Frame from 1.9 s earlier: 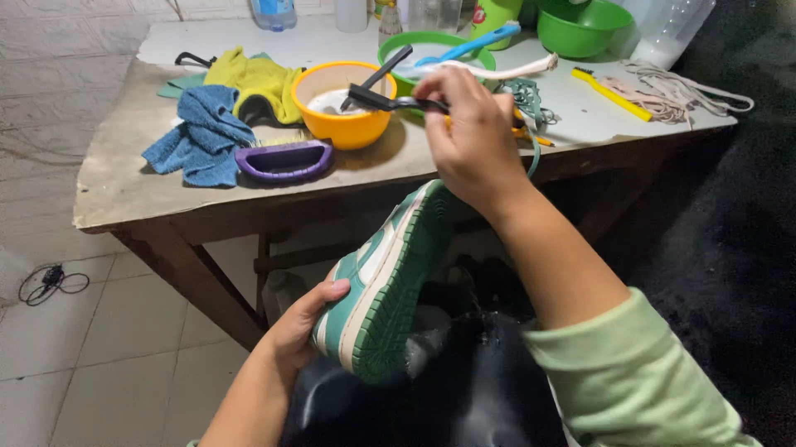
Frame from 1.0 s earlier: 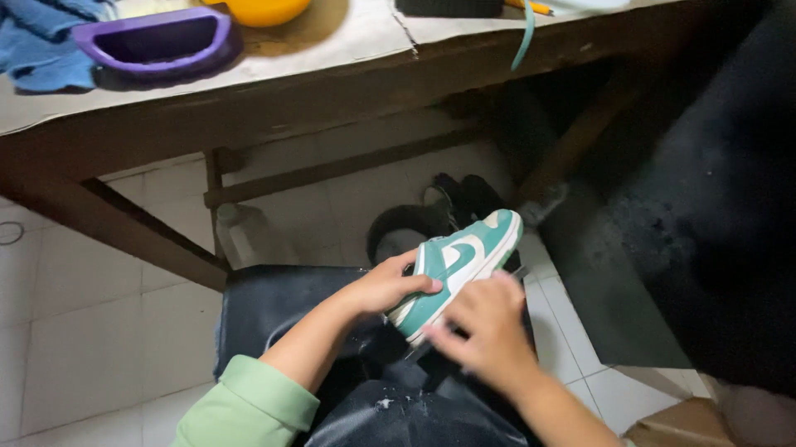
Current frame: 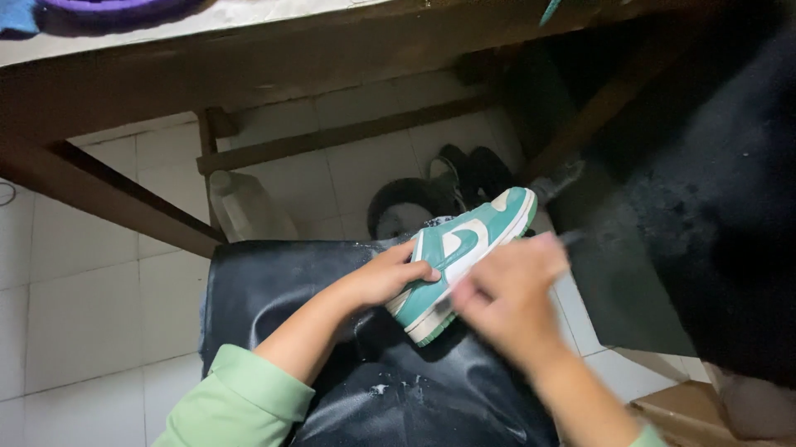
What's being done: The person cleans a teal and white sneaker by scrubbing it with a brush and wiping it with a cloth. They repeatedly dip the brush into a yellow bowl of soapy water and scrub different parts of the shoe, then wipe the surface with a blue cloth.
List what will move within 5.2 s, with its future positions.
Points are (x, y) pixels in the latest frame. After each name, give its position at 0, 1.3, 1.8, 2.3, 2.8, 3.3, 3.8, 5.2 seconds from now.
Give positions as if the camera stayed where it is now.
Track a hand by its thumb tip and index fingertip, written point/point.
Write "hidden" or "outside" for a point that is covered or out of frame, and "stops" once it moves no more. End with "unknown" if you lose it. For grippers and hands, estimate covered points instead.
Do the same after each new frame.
black toothbrush: (507, 276) (507, 270) (525, 257) (523, 262) (486, 292) (501, 279) (537, 258) (548, 237)
left hand: (443, 272)/(444, 255) (448, 273)/(449, 256) (447, 274)/(450, 255) (446, 277)/(448, 255) (445, 273)/(449, 251) (439, 274)/(446, 247) (442, 277)/(449, 250) (459, 274)/(458, 246)
right hand: (463, 282)/(478, 294) (478, 266)/(490, 280) (501, 247)/(516, 253) (489, 267)/(505, 280) (449, 302)/(465, 310) (453, 288)/(476, 298) (512, 248)/(526, 260) (531, 221)/(544, 239)

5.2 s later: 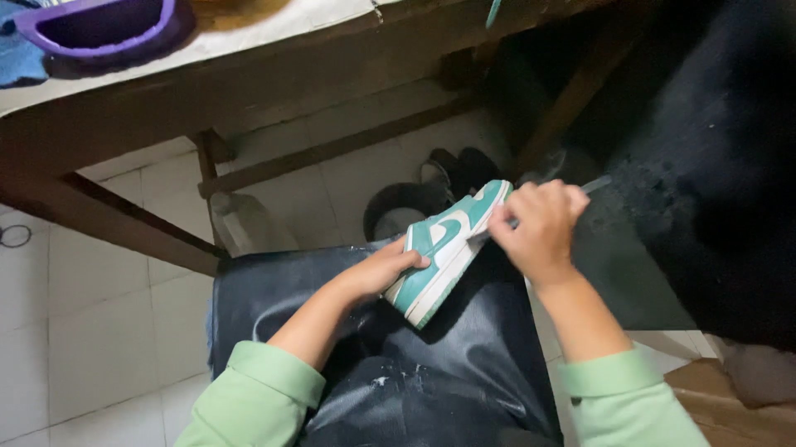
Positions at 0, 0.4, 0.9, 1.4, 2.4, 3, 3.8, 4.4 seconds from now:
black toothbrush: (517, 220) (515, 221) (464, 278) (520, 219) (488, 256) (471, 263) (477, 273) (486, 273)
right hand: (501, 208)/(514, 222) (500, 208)/(510, 225) (439, 269)/(452, 283) (507, 207)/(517, 222) (458, 253)/(470, 272) (440, 260)/(450, 276) (442, 266)/(457, 284) (450, 270)/(465, 290)

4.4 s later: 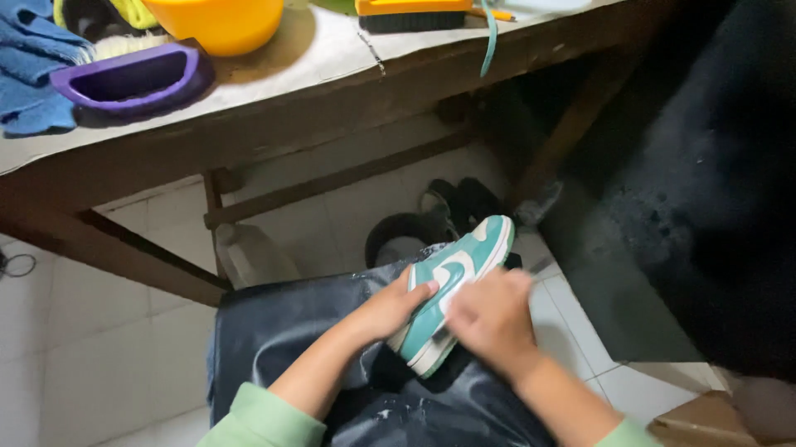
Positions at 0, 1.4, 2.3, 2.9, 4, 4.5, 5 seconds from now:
teal and white sneaker: (448, 286) (439, 302) stops
black toothbrush: (488, 303) (504, 277) (498, 267) (518, 260) (505, 267) (538, 239) (510, 267)
right hand: (451, 299)/(466, 319) (463, 283)/(479, 303) (454, 270)/(476, 282) (475, 258)/(491, 273) (463, 269)/(475, 282) (532, 218)/(538, 239) (475, 260)/(490, 282)

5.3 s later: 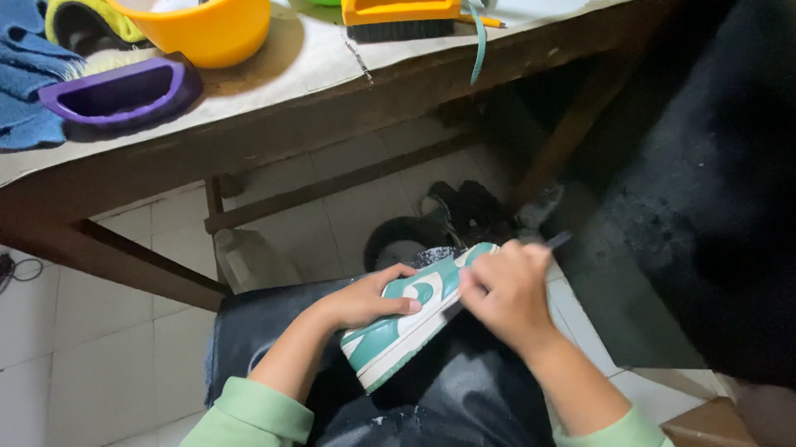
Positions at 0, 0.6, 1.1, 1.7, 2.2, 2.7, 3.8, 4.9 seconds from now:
teal and white sneaker: (415, 315) (416, 315) (408, 319) (411, 328) (412, 332) (408, 328) stops
black toothbrush: (500, 278) (526, 251) (507, 266) (511, 267) (495, 281) (479, 297) (499, 267) (504, 270)
left hand: (421, 305)/(420, 277) (417, 304)/(415, 280) (411, 314)/(412, 281) (418, 318)/(412, 288) (418, 321)/(410, 291) (416, 318)/(409, 290) stops
right hand: (465, 271)/(482, 293) (510, 233)/(524, 255) (482, 250)/(502, 273) (483, 256)/(500, 273) (460, 278)/(476, 298) (450, 294)/(455, 313) (480, 253)/(493, 271) (479, 261)/(494, 285)

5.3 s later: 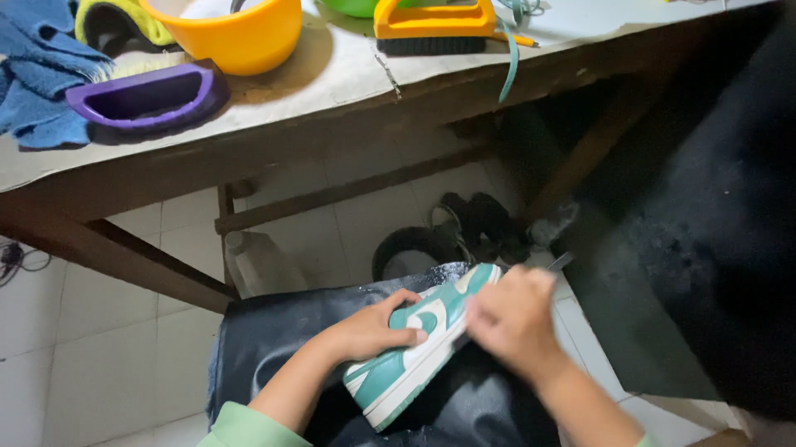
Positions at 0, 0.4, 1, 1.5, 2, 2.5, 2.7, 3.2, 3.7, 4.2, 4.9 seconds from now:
teal and white sneaker: (418, 345) (421, 345) (421, 347) (408, 331) (269, 299) (252, 296) (249, 294) (272, 294) (283, 298) (407, 334) (421, 329)
black toothbrush: (505, 305) (537, 266) (535, 265) (500, 245) outside outside outside outside outside (517, 310) (558, 266)
left hand: (425, 336)/(421, 305) (425, 340)/(421, 307) (420, 347)/(420, 307) (392, 323)/(408, 292) (219, 315)/(268, 264) (212, 308)/(249, 261) (207, 305)/(249, 258) (237, 290)/(268, 253) (253, 289)/(276, 254) (399, 336)/(411, 301) (407, 340)/(421, 302)
right hand: (470, 301)/(485, 321) (515, 251)/(534, 268) (514, 255)/(526, 269) (497, 239)/(500, 243) outside outside outside outside (310, 11)/outside (486, 313)/(497, 317) (536, 266)/(546, 272)

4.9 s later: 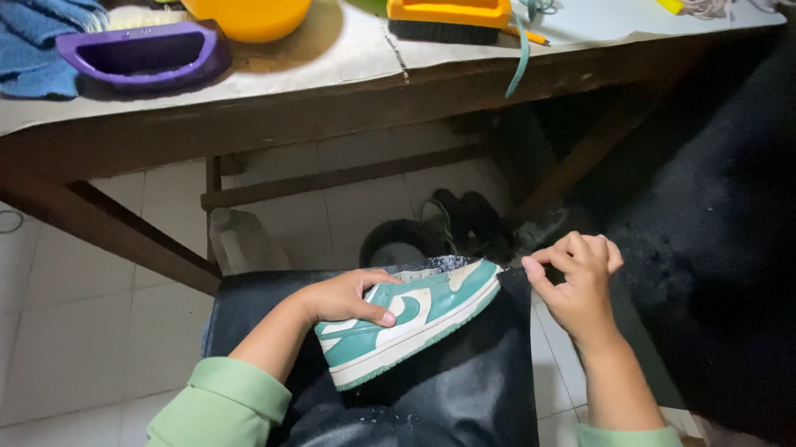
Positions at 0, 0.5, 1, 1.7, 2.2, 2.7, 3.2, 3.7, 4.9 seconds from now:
black toothbrush: (547, 264) (537, 265) (511, 284) (521, 273) (533, 265) (520, 289) (491, 303) (515, 288) (494, 301)
left hand: (394, 327)/(409, 291) (396, 314)/(409, 289) (399, 311)/(411, 288) (401, 308)/(413, 287) (403, 308)/(414, 289) (398, 309)/(409, 288) (396, 311)/(406, 289) (393, 315)/(404, 293) (404, 316)/(413, 292)
right hand: (526, 263)/(535, 270) (514, 258)/(524, 269) (483, 279)/(498, 289) (500, 264)/(511, 274) (513, 258)/(522, 267) (493, 283)/(508, 294) (464, 303)/(480, 312) (489, 285)/(503, 293) (467, 297)/(485, 309)

